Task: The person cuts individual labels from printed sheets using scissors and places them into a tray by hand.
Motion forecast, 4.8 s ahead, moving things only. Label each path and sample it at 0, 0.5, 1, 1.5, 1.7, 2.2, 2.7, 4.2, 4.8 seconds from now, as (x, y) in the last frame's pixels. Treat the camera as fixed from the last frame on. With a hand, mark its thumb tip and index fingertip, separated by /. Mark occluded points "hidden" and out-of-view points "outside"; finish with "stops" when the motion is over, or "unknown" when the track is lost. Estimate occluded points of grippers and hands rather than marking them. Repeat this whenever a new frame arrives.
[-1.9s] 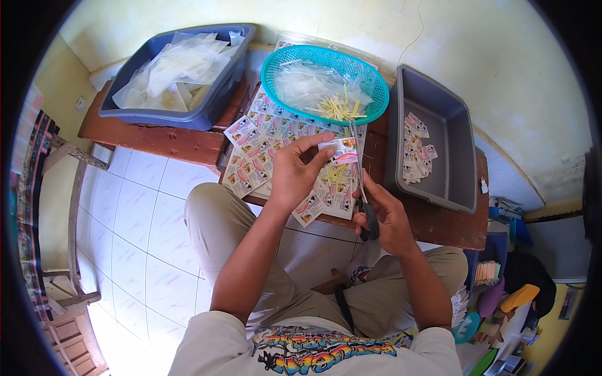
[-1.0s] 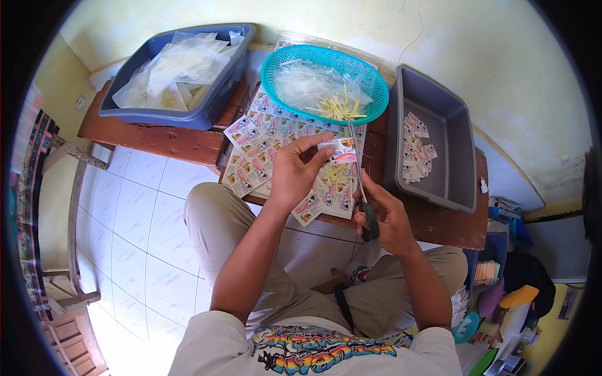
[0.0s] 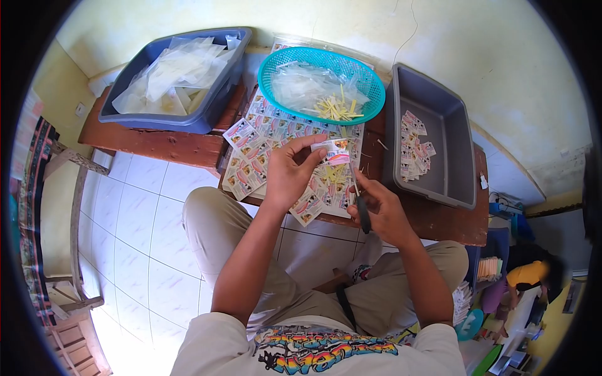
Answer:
black-handled scissors: (358, 194) (346, 186) (343, 187) (344, 185) stops
small stack of printed labels: (333, 152) (321, 154) (322, 157) (338, 151) (348, 155) (339, 141) (338, 142) (345, 151) (340, 147)
left hand: (324, 153)/(324, 139) (311, 153)/(311, 139) (311, 155)/(311, 141) (329, 144)/(333, 133) (336, 146)/(343, 135) (333, 136)/(330, 118) (332, 141)/(331, 132) (338, 154)/(337, 147) (333, 149)/(332, 142)
right hand: (349, 208)/(356, 169) (346, 203)/(344, 170) (346, 198)/(342, 171) (350, 193)/(348, 169) (368, 162)/(366, 143) (349, 147)/(346, 146) (350, 147)/(349, 143) (345, 203)/(354, 175) (347, 204)/(350, 173)

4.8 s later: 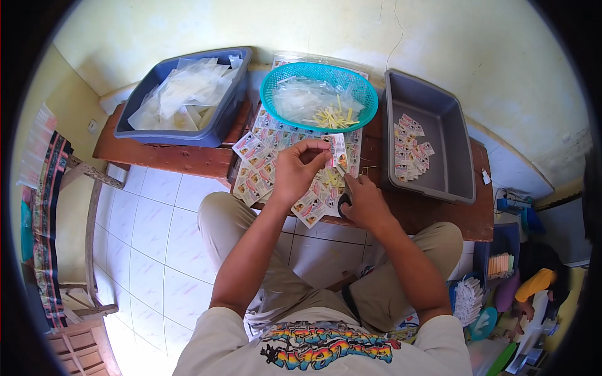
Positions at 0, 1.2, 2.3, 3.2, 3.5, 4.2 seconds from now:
black-handled scissors: (347, 187) (359, 185) stops
right hand: (348, 205)/(349, 176) (352, 204)/(354, 161) stops

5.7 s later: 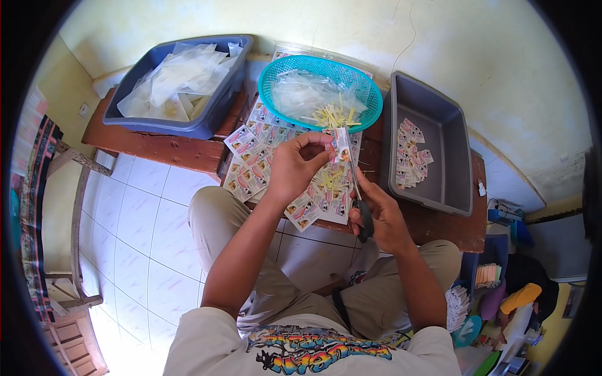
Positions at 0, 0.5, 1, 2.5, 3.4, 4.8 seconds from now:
black-handled scissors: (359, 196) (359, 196) (359, 192) (339, 185) (350, 192) (350, 192)
small stack of printed labels: (339, 145) (338, 145) (336, 144) (340, 150) (398, 172) (419, 149)
left hand: (332, 154)/(331, 142) (331, 153)/(331, 142) (329, 153)/(328, 140) (328, 150)/(332, 141) (388, 167)/(396, 160) (404, 155)/(414, 136)
right hand: (347, 215)/(354, 170) (347, 214)/(354, 170) (347, 209)/(356, 168) (337, 208)/(338, 180) (405, 169)/(402, 152) (423, 153)/(424, 143)

